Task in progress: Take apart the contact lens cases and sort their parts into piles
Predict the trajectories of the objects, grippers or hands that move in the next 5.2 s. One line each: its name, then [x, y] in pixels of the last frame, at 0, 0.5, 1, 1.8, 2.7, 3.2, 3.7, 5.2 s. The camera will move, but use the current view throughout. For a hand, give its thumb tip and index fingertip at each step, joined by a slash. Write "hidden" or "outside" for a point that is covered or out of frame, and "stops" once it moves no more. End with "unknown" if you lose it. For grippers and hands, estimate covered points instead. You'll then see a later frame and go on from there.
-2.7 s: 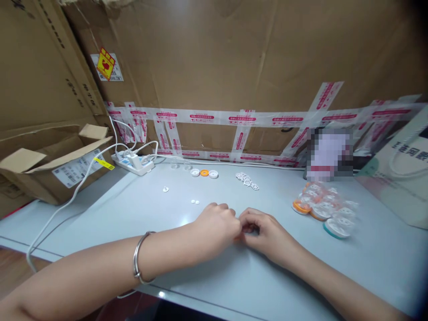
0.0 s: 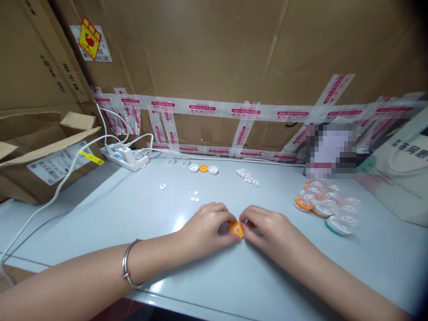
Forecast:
orange lens case cap: [236, 229] [239, 238] [235, 231] [239, 229] [234, 226] [234, 224] [234, 223] [206, 176]
left hand: [239, 237]/[238, 228] [239, 249]/[237, 235] [237, 240]/[238, 229] [238, 227]/[239, 227] [224, 205]/[222, 206] [152, 170]/[153, 172] [156, 164]/[156, 166] [236, 220]/[237, 210]
right hand: [247, 221]/[243, 226] [207, 197]/[204, 198] [234, 208]/[232, 204] [240, 235]/[238, 228] [239, 234]/[235, 229] [239, 232]/[233, 223] [240, 231]/[234, 222] [252, 202]/[245, 195]

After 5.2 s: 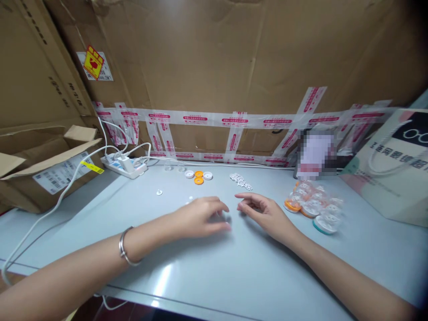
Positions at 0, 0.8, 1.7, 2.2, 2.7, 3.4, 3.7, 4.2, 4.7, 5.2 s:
orange lens case cap: [293, 207] [293, 207] [297, 207] [240, 222] [236, 222] [234, 227] [235, 227] [232, 228] [230, 224] [231, 228]
clear lens case cup: hidden hidden hidden [243, 217] [241, 216] [242, 214] [247, 199] [245, 202] [242, 200] [244, 203]
left hand: [225, 221]/[226, 212] [157, 188]/[157, 190] [312, 213]/[300, 201] [247, 227]/[245, 219] [242, 241]/[240, 223] [242, 238]/[241, 231] [240, 240]/[240, 225] [233, 237]/[239, 219] [238, 236]/[238, 221] [229, 204]/[231, 201]
right hand: [239, 204]/[234, 198] [244, 200]/[243, 204] [242, 274]/[252, 282] [264, 204]/[264, 215] [232, 229]/[240, 217] [241, 217]/[240, 210] [247, 203]/[246, 195] [240, 209]/[243, 198] [235, 226]/[234, 215] [242, 210]/[244, 202]

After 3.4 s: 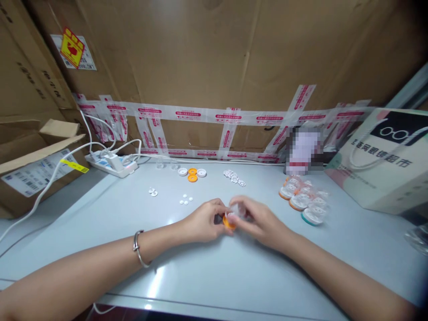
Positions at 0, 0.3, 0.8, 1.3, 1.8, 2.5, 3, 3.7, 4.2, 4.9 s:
clear lens case cup: [237, 210] [241, 195] [239, 198] stops
white lens basket: hidden [232, 218] [228, 218] [228, 216] [228, 218] [231, 218] [240, 205] [233, 203] [235, 210] [234, 216]
left hand: [236, 234]/[235, 227] [234, 236]/[234, 221] [227, 234]/[233, 216] [233, 233]/[232, 217] [223, 201]/[226, 198] [234, 235]/[228, 223] [236, 241]/[231, 219] [225, 208]/[233, 201] [226, 216]/[236, 207] [229, 221]/[238, 213]
right hand: [236, 213]/[235, 206] [241, 199]/[240, 191] [234, 205]/[237, 194] [229, 223]/[228, 212] [236, 206]/[238, 198] [228, 223]/[225, 224] [235, 207]/[234, 205] [238, 202]/[228, 203] [234, 209]/[224, 206] [230, 217]/[231, 212]

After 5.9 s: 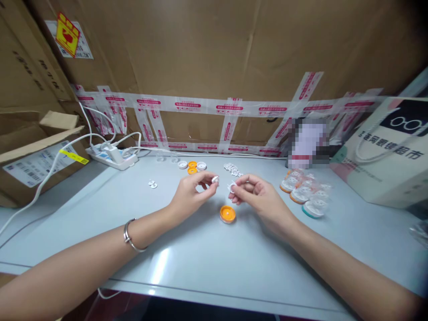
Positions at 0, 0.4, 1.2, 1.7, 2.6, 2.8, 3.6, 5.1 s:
white lens basket: [232, 187] [243, 176] hidden hidden hidden hidden hidden hidden
white lens basket holder: [215, 180] [214, 178] [223, 186] [227, 188] [226, 191] [225, 190] [246, 175] [254, 169]
left hand: [217, 185]/[219, 182] [215, 181]/[219, 176] [222, 189]/[221, 186] [222, 192]/[225, 191] [218, 190]/[223, 193] [218, 188]/[223, 192] [221, 205]/[224, 206] [218, 195]/[221, 196]
right hand: [232, 184]/[236, 185] [245, 175]/[243, 176] [227, 185]/[222, 185] [226, 181]/[225, 187] [225, 185]/[224, 187] [223, 183]/[224, 187] [246, 172]/[249, 173] [252, 169]/[253, 169]

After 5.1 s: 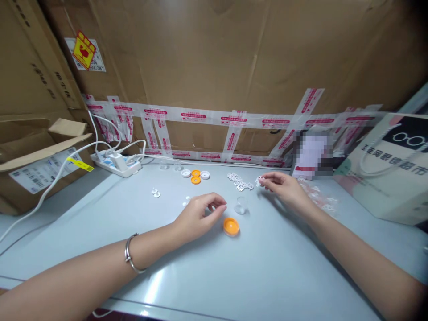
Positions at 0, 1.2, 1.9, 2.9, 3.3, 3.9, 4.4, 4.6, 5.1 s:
orange lens case cap: [231, 226] [231, 226] [233, 228] [229, 214] [221, 188] [209, 182] stops
clear lens case cup: [241, 205] [171, 167] [171, 172] stops
left hand: [225, 209]/[227, 208] [179, 168]/[176, 164] [225, 224]/[222, 208] [233, 229]/[225, 219] [225, 231]/[225, 220] [224, 232]/[226, 220] [230, 233]/[230, 219] [231, 229]/[230, 219] [229, 225]/[227, 224]
right hand: [258, 181]/[258, 181] [257, 182]/[257, 185] [234, 241]/[232, 228] [229, 224]/[228, 213] [220, 194]/[219, 187] [217, 192]/[218, 189] [232, 223]/[227, 225] [231, 222]/[229, 225] [232, 229]/[228, 225]

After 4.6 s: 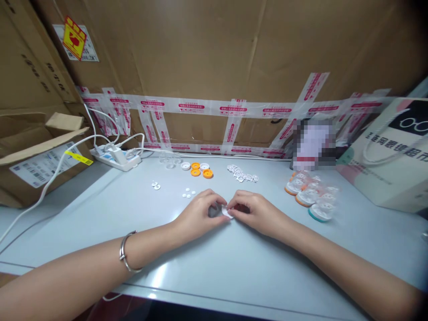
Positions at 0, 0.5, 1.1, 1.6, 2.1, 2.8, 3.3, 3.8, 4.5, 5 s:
left hand: [230, 218]/[228, 209] [228, 214]/[226, 213] [224, 212]/[223, 215] [193, 185]/[195, 187] [194, 190]/[195, 191] [225, 219]/[224, 211] [223, 219]/[222, 211] [223, 222]/[225, 212] [224, 228]/[226, 220] [223, 224]/[226, 214]
right hand: [230, 211]/[227, 214] [230, 218]/[226, 214] [233, 216]/[231, 216] [233, 216]/[230, 209] [234, 218]/[231, 208] [229, 216]/[227, 213] [231, 214]/[229, 220] [232, 217]/[229, 216] [209, 192]/[209, 193] [224, 197]/[222, 197]

